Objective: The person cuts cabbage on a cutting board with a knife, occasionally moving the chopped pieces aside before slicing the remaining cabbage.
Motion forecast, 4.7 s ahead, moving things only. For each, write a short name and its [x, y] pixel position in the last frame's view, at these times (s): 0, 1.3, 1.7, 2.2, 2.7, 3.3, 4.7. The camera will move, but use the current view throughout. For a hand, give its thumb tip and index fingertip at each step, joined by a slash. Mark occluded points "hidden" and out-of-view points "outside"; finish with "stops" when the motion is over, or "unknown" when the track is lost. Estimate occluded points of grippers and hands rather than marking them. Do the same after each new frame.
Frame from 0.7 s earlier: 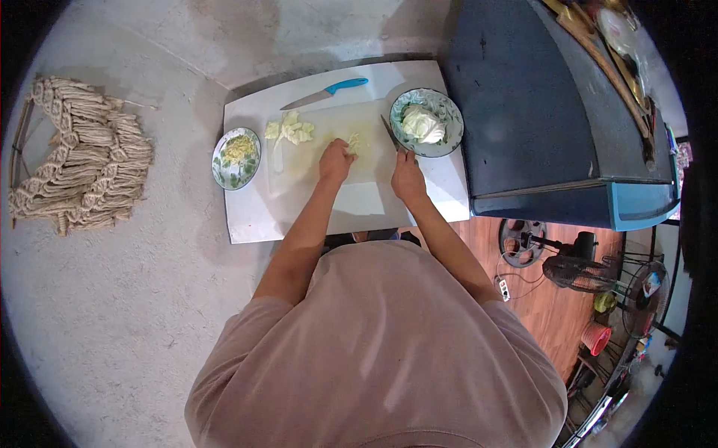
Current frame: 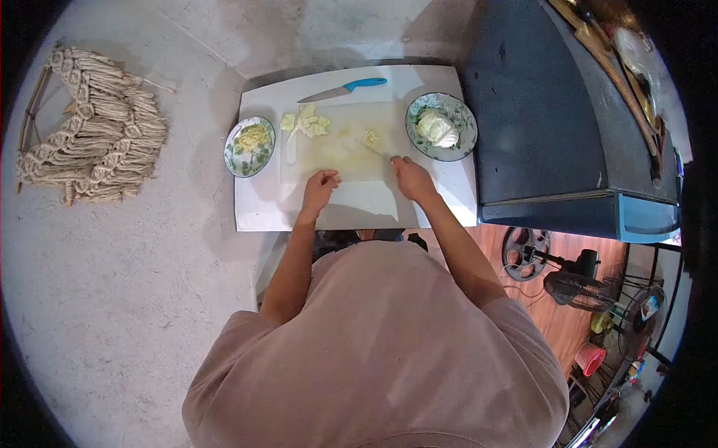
orange-handled kitchen knife: [384, 156] [401, 164] [391, 192] [356, 202] [356, 197] [341, 160] [339, 167]
cabbage leaf piece: hidden hidden hidden hidden [331, 116] [319, 165] [317, 173]
left hand: [334, 179]/[336, 173] [366, 143]/[366, 127] [292, 138]/[286, 123] [302, 117]/[309, 106] [323, 117]/[328, 116] [318, 161]/[328, 151] [313, 174]/[323, 156]
right hand: [398, 168]/[395, 163] [405, 183]/[405, 177] [396, 211]/[395, 206] [354, 222]/[356, 218] [352, 214]/[356, 210] [318, 171]/[337, 167] [322, 177]/[336, 174]

